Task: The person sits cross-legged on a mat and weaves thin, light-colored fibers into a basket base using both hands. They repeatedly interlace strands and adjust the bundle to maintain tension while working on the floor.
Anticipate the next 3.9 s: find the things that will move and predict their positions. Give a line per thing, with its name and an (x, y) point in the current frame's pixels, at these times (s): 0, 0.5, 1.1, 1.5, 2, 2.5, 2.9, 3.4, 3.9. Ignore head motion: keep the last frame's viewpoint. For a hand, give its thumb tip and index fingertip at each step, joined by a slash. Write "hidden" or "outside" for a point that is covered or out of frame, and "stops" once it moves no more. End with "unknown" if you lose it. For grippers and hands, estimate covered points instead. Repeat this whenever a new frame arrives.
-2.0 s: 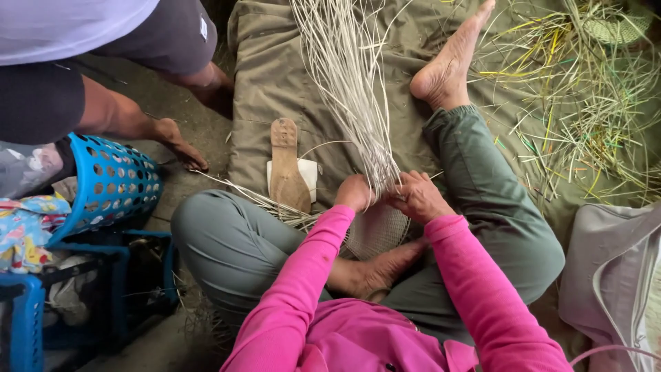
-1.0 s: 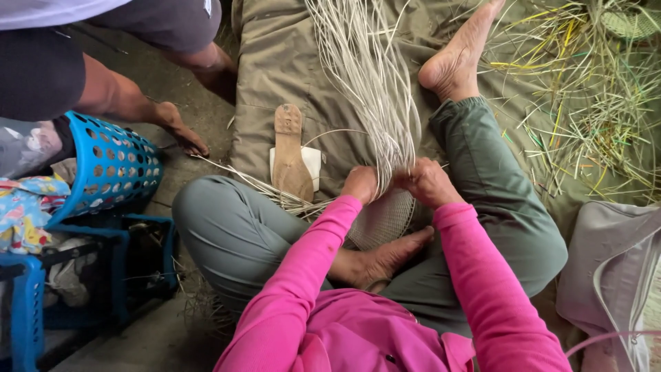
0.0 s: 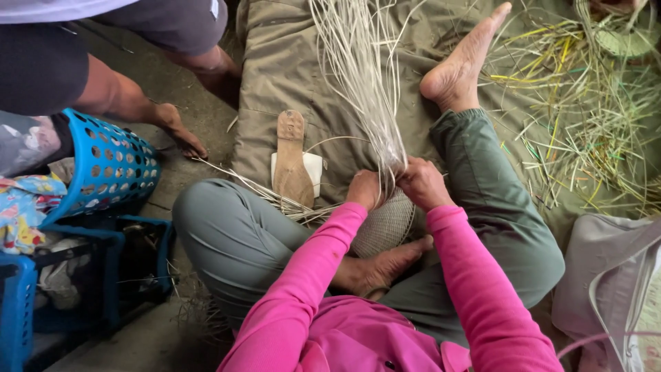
right hand: (388, 180)/(393, 178) (394, 190)/(399, 186) (391, 197)/(389, 192) (395, 188)/(397, 183) (391, 185)/(398, 183) (387, 188)/(392, 186) (392, 188)/(395, 185) (388, 187)/(389, 183) (394, 179)/(403, 178)

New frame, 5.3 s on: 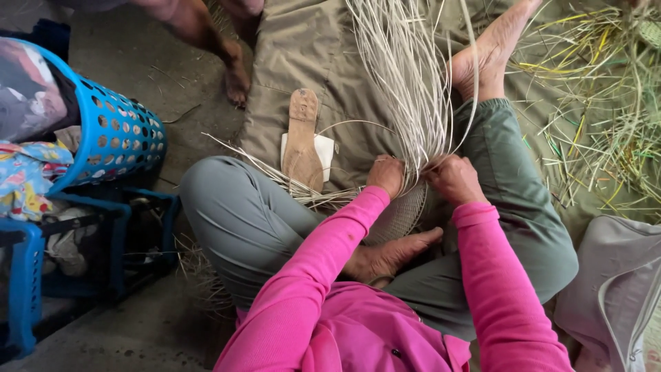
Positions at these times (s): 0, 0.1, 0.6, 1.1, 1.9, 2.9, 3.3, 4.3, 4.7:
left hand: (400, 170)/(401, 176) (398, 172)/(399, 177) (401, 172)/(396, 177) (397, 172)/(396, 175) (400, 168)/(398, 173) (400, 155)/(394, 150) (385, 157)/(380, 151) (423, 150)/(427, 140) (406, 127)/(402, 112)
right hand: (420, 173)/(429, 170) (422, 173)/(423, 168) (429, 184)/(427, 184) (421, 176)/(420, 168) (423, 161)/(433, 161) (401, 170)/(419, 160) (382, 162)/(425, 131) (406, 153)/(430, 110) (418, 192)/(426, 152)

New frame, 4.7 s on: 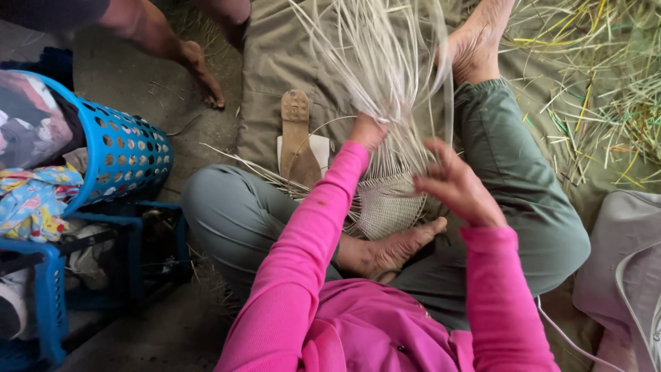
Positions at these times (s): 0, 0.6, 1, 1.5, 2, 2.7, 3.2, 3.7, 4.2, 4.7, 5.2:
left hand: (399, 123)/(393, 107) (385, 112)/(381, 110) (387, 95)/(385, 83) (434, 57)/(421, 21) (383, 2)/outside (367, 102)/(363, 75) (443, 203)/(447, 196) (402, 187)/(399, 174) (368, 171)/(359, 169) (377, 165)/(366, 165) (361, 149)/(350, 149)
right hand: (412, 189)/(417, 148) (448, 223)/(438, 220) (466, 195)/(445, 191) (506, 202)/(475, 204) (530, 250)/(499, 217) (492, 187)/(485, 176) (650, 131)/(631, 120) (434, 139)/(430, 134) (423, 152)/(422, 148) (426, 148)/(423, 144) (430, 159)/(430, 163)

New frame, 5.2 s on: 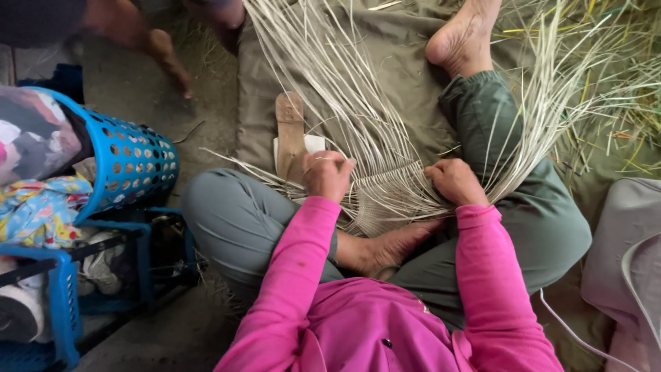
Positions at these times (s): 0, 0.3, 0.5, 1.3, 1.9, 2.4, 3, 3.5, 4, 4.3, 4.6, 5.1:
woven basket base with long pale fibers: (388, 196) (396, 197) (405, 195) stops
left hand: (356, 163)/(345, 163) (409, 162)/(408, 158) (415, 159)/(407, 156) (412, 163)/(408, 169) (415, 166)/(409, 169) (415, 166)/(410, 169) (417, 165)/(411, 168) (414, 168)/(413, 164) (415, 161)/(409, 167) stops
right hand: (426, 170)/(427, 173) (418, 171)/(418, 173) (425, 171)/(423, 170) (424, 180)/(423, 186) (413, 178)/(416, 182) (417, 177)/(419, 181) (414, 182)/(415, 178) (420, 164)/(421, 170) (440, 53)/(434, 49) (423, 171)/(423, 175) (420, 180)/(419, 185) (416, 178)/(417, 177)

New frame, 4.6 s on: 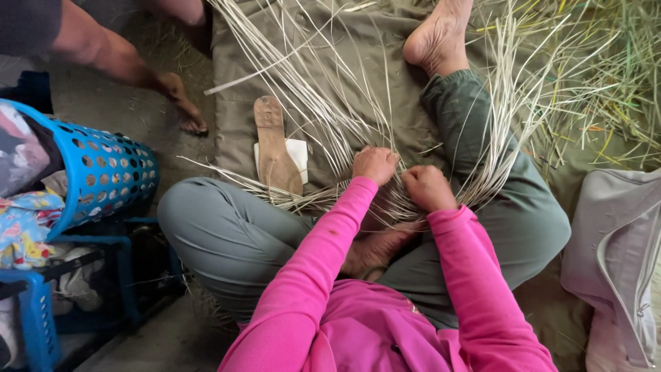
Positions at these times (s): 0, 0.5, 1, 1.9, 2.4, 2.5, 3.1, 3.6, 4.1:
woven basket base with long pale fibers: (389, 196) (390, 196) (389, 196) (389, 200) (390, 202) (389, 201) (385, 195) (372, 198) (369, 198)
left hand: (394, 157)/(390, 167) (398, 160)/(390, 165) (398, 162)/(392, 167) (399, 164)/(392, 166) (399, 165)/(394, 163) (399, 163)/(395, 163) (401, 147)/(393, 148) (316, 11)/(314, 14) (300, 164)/(300, 169)
right hand: (403, 176)/(402, 181) (399, 174)/(400, 173) (398, 173)/(400, 175) (401, 176)/(401, 175) (407, 149)/(400, 159) (422, 115)/(410, 120) (399, 158)/(398, 157) stops

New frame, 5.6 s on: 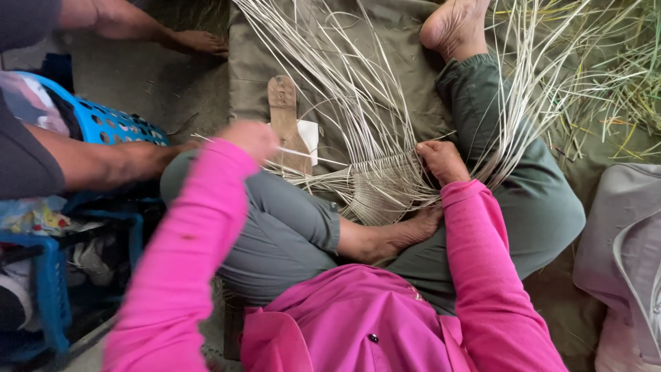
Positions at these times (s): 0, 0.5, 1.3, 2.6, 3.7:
left hand: (275, 150)/(268, 157) (199, 169)/(198, 170) (322, 157)/(321, 157) outside (279, 111)/(262, 96)

